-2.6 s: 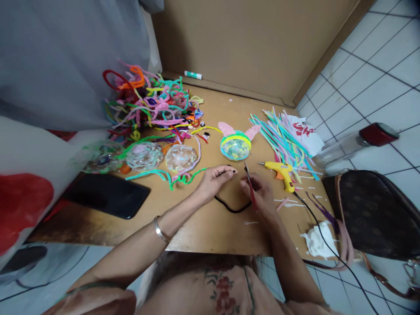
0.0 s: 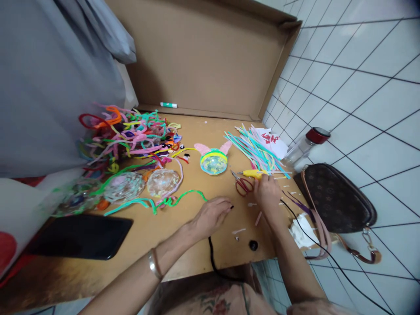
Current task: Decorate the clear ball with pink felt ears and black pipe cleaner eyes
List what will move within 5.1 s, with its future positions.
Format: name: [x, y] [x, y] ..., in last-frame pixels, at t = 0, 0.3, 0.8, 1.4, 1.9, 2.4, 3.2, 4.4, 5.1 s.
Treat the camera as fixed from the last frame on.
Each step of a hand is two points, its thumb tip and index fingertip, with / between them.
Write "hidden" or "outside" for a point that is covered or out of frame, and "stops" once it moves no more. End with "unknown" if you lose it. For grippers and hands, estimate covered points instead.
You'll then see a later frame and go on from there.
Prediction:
long black pipe cleaner: [213, 260] [213, 267] [227, 250] [226, 256] [220, 213] [225, 215] [228, 211] [229, 174] [202, 185]
yellow hot glue gun: [256, 175] [257, 176] [268, 171] [252, 178] [250, 177] [250, 177] [256, 171] stops
left hand: [229, 210]/[234, 212] [235, 214]/[239, 218] [241, 200]/[247, 202] [236, 202]/[237, 207] [206, 182]/[209, 186] [215, 190]/[217, 193] [216, 188]/[216, 188] [221, 203]/[218, 204] [181, 166]/[179, 176]
right hand: [256, 180]/[258, 180] [261, 181]/[264, 178] [273, 180]/[272, 174] [258, 184]/[257, 180] [252, 180]/[259, 172] [248, 182]/[259, 176] [254, 173]/[267, 168] [233, 182]/[230, 184] [221, 190]/[218, 192]

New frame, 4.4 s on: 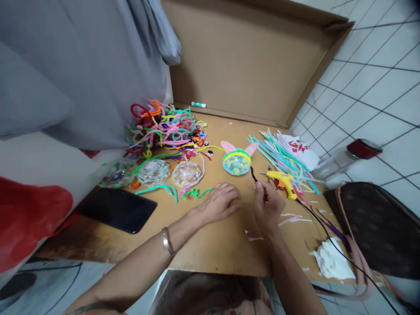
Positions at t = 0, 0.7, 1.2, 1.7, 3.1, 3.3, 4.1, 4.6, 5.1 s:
long black pipe cleaner: [254, 176] [225, 183] [234, 177] [235, 184] [247, 240] [248, 237] [255, 229] [255, 224] [257, 228]
left hand: [241, 205]/[237, 205] [208, 160]/[205, 170] [184, 149]/[188, 164] [195, 154]/[201, 164] [247, 184]/[247, 184] [240, 189]/[242, 190] [237, 193]/[233, 200] [244, 225]/[243, 234] [246, 233]/[250, 236]
right hand: [259, 185]/[253, 186] [244, 191]/[240, 193] [278, 180]/[272, 188] [288, 178]/[286, 189] [251, 190]/[249, 195] [247, 191]/[245, 193] [258, 186]/[256, 191] [275, 187]/[272, 190] [269, 184]/[267, 187]

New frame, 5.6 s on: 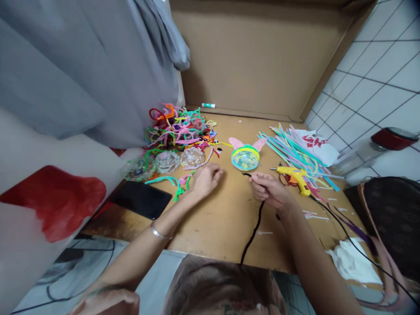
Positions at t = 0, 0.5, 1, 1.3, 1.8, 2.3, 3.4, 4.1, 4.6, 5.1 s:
long black pipe cleaner: [259, 220] [262, 220] [270, 217] [273, 214] [265, 220] [256, 224] [257, 220] [257, 223] [266, 226] [263, 224]
left hand: [221, 171]/[222, 173] [246, 179]/[248, 180] [244, 177]/[240, 188] [242, 175]/[242, 177] [247, 181]/[242, 185] [244, 182]/[242, 186] [239, 177]/[241, 175] [239, 180]/[240, 181] [241, 179]/[239, 180] [237, 172]/[238, 177]
right hand: [251, 177]/[251, 181] [251, 178]/[250, 184] [254, 179]/[255, 187] [259, 176]/[260, 184] [246, 182]/[243, 180] [246, 182]/[246, 186] [248, 180]/[248, 187] [244, 181]/[245, 189] [245, 181]/[244, 187] [247, 181]/[247, 188]

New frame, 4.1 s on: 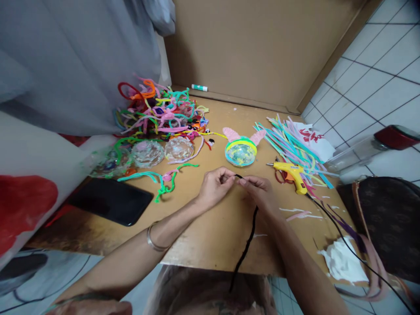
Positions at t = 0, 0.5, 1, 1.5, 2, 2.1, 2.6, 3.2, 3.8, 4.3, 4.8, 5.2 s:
long black pipe cleaner: [253, 228] [264, 232] [259, 230] [253, 229] [258, 226] [258, 226] [256, 228] [260, 229] [278, 236] [282, 210] [276, 236] [271, 240]
left hand: [234, 178]/[234, 179] [237, 178]/[234, 178] [232, 169]/[233, 175] [229, 175]/[230, 184] [226, 169]/[221, 182] [233, 172]/[231, 177] [234, 176]/[235, 179] [238, 178]/[238, 176] [230, 171]/[232, 181] [239, 177]/[238, 181] [234, 169]/[230, 173] [232, 167]/[228, 171]
right hand: [240, 181]/[240, 189] [242, 181]/[240, 187] [244, 181]/[242, 187] [236, 181]/[238, 188] [245, 179]/[243, 186] [244, 179]/[242, 186] [240, 181]/[239, 188] [243, 182]/[242, 189] [238, 183]/[239, 195] [238, 183]/[236, 192] [229, 188]/[233, 198] [227, 190]/[232, 197]

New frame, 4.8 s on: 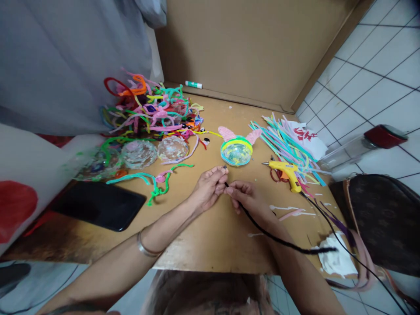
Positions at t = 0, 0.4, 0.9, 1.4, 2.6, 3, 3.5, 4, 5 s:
long black pipe cleaner: [272, 236] [267, 240] [274, 232] [252, 220] [256, 172] [252, 162] [257, 171] [255, 174] [240, 196]
left hand: [230, 169]/[226, 173] [228, 167]/[224, 171] [207, 151]/[205, 156] [230, 170]/[227, 181] [214, 164]/[212, 165] [210, 159]/[210, 161] [214, 157]/[212, 161] [217, 159]/[217, 161] [223, 163]/[226, 172]
right hand: [226, 189]/[229, 199] [223, 191]/[228, 198] [232, 187]/[235, 194] [241, 183]/[241, 191] [264, 171]/[269, 185] [295, 158]/[291, 182] [335, 166]/[307, 191] [309, 149]/[317, 142] [269, 158]/[271, 162]

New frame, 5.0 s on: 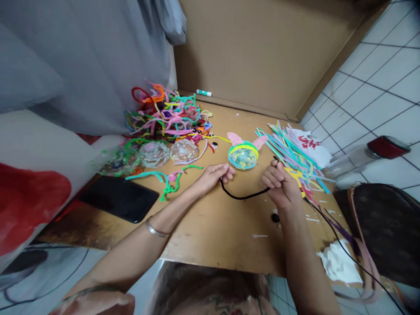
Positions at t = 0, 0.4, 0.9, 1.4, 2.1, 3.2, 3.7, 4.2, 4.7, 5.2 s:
long black pipe cleaner: [246, 197] [255, 187] [244, 198] [251, 206] [279, 203] [279, 201] [282, 202] [283, 203] [283, 203] [290, 203]
left hand: [231, 165]/[233, 174] [239, 175]/[237, 171] [241, 178]/[241, 174] [250, 194]/[252, 177] [240, 179]/[243, 179] [235, 185]/[240, 185] [240, 177]/[240, 182] [243, 184]/[240, 184] [245, 185]/[240, 186] [240, 177]/[236, 184]
right hand: [274, 162]/[276, 166] [282, 160]/[286, 164] [263, 175]/[265, 169] [250, 186]/[245, 190] [243, 185]/[241, 192] [244, 190]/[238, 192] [246, 192]/[238, 193] [247, 193]/[241, 195] [245, 192]/[239, 194] [248, 190]/[242, 192]

